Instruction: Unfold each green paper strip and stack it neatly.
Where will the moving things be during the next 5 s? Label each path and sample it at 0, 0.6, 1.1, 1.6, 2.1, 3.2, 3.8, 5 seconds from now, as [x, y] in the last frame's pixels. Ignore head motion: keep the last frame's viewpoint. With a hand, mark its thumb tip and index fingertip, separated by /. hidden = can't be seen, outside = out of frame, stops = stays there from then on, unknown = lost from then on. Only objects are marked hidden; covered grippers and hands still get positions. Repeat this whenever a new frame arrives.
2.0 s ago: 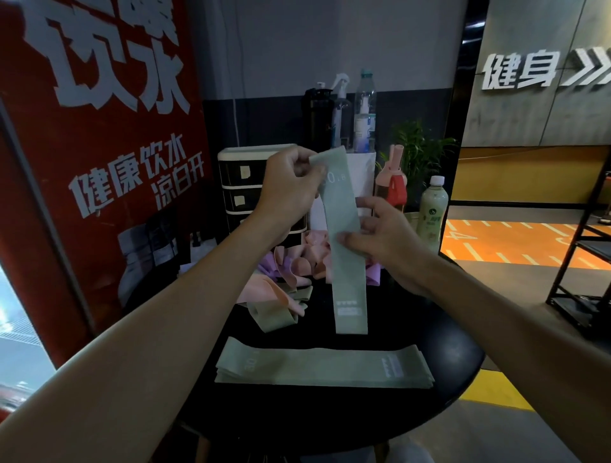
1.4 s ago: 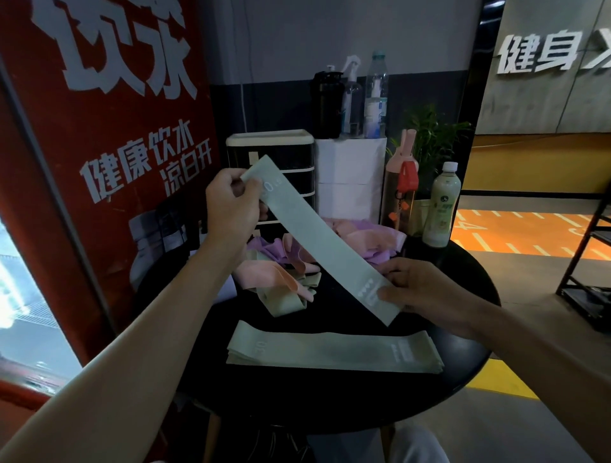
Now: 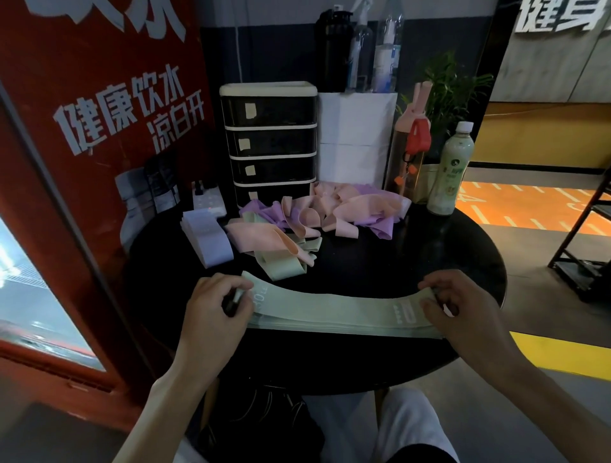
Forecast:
green paper strip: hidden hidden hidden hidden [304, 246] [336, 181] [376, 205] [387, 202]
left hand: [246, 297]/[253, 288] [243, 300]/[251, 292] [250, 298]/[256, 292] [314, 317]/[315, 315] [316, 315]/[315, 308] [324, 187]/[327, 186] [373, 139]/[374, 142] [327, 239]/[324, 251]
right hand: [423, 305]/[421, 289] [424, 309]/[420, 296] [423, 313]/[416, 310] [416, 299]/[414, 296] [318, 244]/[317, 236] [374, 134]/[383, 114] [397, 124]/[396, 109] [472, 124]/[467, 118]

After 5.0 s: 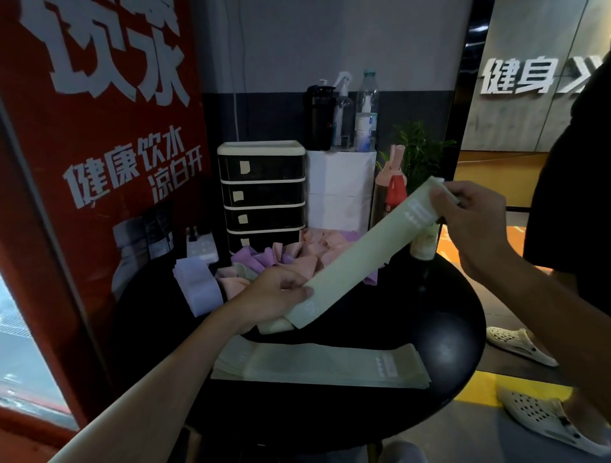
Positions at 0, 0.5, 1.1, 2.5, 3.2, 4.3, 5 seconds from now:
green paper strip: [367, 254] [328, 310] [319, 362] stops
green paper strip: hidden hidden [273, 295] [273, 295] [264, 290] [327, 243] [365, 238]
left hand: [313, 289]/[310, 301] [250, 292]/[245, 283] [237, 337]/[236, 325] [297, 360]/[296, 361] [298, 359]/[293, 361] [341, 220]/[337, 211] [345, 271]/[343, 277]
right hand: [434, 190]/[429, 184] [412, 291]/[415, 277] [405, 351]/[407, 341] [373, 320]/[375, 314] [297, 277]/[302, 290] [371, 175]/[357, 168] [412, 170]/[410, 158]

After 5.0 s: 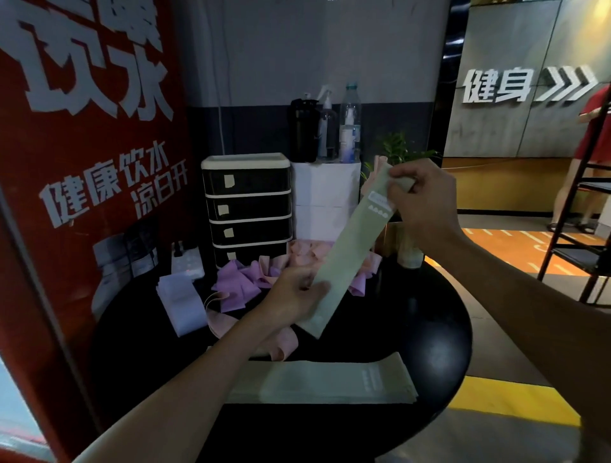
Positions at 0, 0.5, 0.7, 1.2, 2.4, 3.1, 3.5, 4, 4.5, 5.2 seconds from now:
green paper strip: [347, 252] [327, 267] [314, 277] [300, 345] [302, 381] stops
green paper strip: hidden hidden hidden [279, 309] [279, 309] [279, 309] [279, 309] [275, 304] [284, 262] [319, 252]
left hand: [331, 284]/[329, 290] [271, 295]/[278, 296] [252, 295]/[252, 289] [217, 326]/[210, 318] [212, 364]/[221, 358] [255, 386]/[259, 383] [256, 386]/[259, 384] [253, 383]/[259, 382] [247, 280]/[257, 281] [319, 215]/[319, 213]
right hand: [392, 182]/[389, 171] [397, 211]/[400, 200] [395, 233]/[396, 222] [394, 331]/[393, 334] [397, 376]/[396, 380] [336, 301]/[333, 304] [275, 273]/[273, 280] [279, 270]/[289, 289] [307, 223]/[297, 214] [324, 199]/[333, 182]

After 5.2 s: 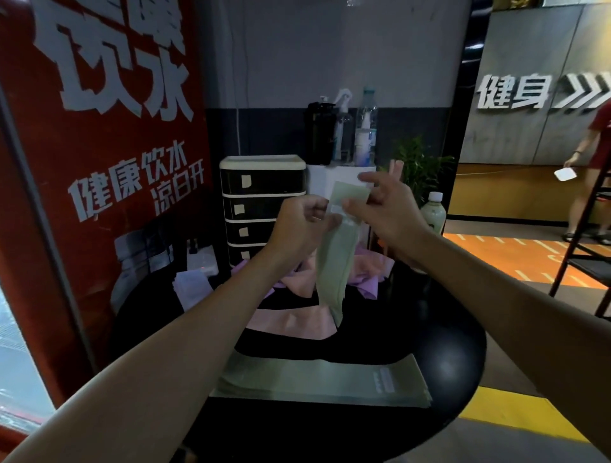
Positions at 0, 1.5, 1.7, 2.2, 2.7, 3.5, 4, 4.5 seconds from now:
green paper strip: [337, 253] [321, 320] [320, 341] [317, 375] [316, 378] hidden hidden hidden
stack of green paper strips: [320, 384] [320, 384] [320, 384] [320, 384] [320, 384] [318, 390] [300, 361] [297, 356]
left hand: [338, 217]/[338, 214] [250, 315]/[253, 299] [250, 323]/[242, 314] [247, 349]/[242, 343] [246, 358]/[244, 344] [247, 371]/[237, 364] [233, 356]/[237, 328] [234, 361]/[226, 345]
right hand: [344, 201]/[352, 185] [403, 310]/[406, 293] [408, 340]/[408, 326] [405, 365]/[403, 359] [394, 376]/[402, 372] [387, 386]/[396, 376] [370, 363]/[367, 340] [361, 363]/[361, 337]

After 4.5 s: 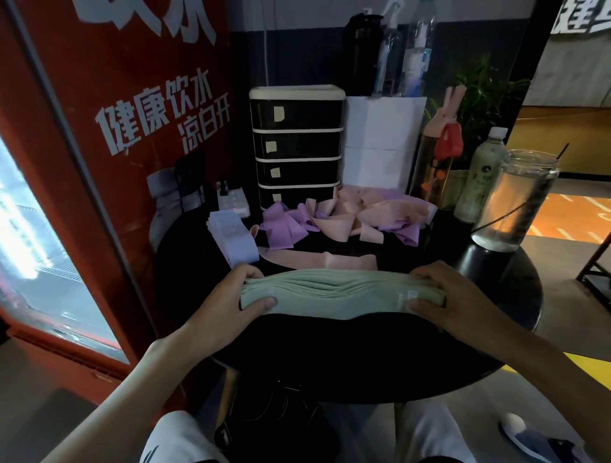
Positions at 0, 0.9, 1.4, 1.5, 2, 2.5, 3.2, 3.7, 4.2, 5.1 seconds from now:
stack of green paper strips: [341, 294] [338, 296] [322, 284] [321, 277] [336, 273] [316, 257] [245, 174] [264, 261] [270, 315] [264, 325]
left hand: [274, 297]/[266, 281] [267, 304]/[257, 290] [251, 253]/[236, 220] [264, 238]/[242, 194] [310, 212]/[287, 136] [288, 183]/[260, 147] [248, 186]/[257, 185] [262, 291]/[270, 287] [278, 351]/[279, 347] [264, 330]/[246, 366]
right hand: [404, 305]/[406, 280] [412, 300]/[414, 282] [395, 298]/[395, 292] [391, 299]/[396, 293] [307, 221]/[301, 198] [299, 174]/[293, 156] [252, 82]/[242, 84] [265, 186]/[260, 201] [267, 251]/[266, 261] [252, 275]/[252, 279]

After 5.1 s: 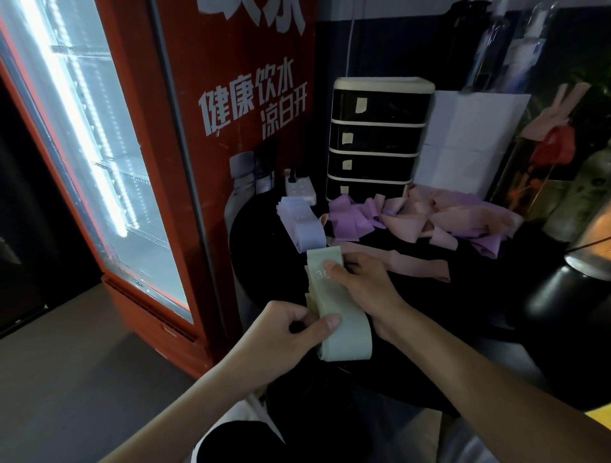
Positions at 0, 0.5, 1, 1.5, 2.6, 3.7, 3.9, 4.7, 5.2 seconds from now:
stack of green paper strips: [341, 310] [338, 310] [336, 310] [334, 312] [311, 309] [382, 299] [386, 298] [386, 300] [381, 303]
left hand: [340, 315]/[320, 345] [327, 258]/[332, 258] [335, 267]/[335, 266] [327, 275]/[330, 259] [296, 282]/[303, 256] [363, 314]/[374, 263] [363, 312]/[371, 273] [363, 316]/[367, 274] [353, 324]/[359, 276]
right hand: [325, 261]/[325, 265] [326, 260]/[323, 271] [332, 302]/[341, 326] [324, 318]/[334, 317] [309, 323]/[317, 300] [399, 326]/[382, 248] [409, 329]/[399, 260] [405, 318]/[406, 283] [407, 325]/[408, 290]

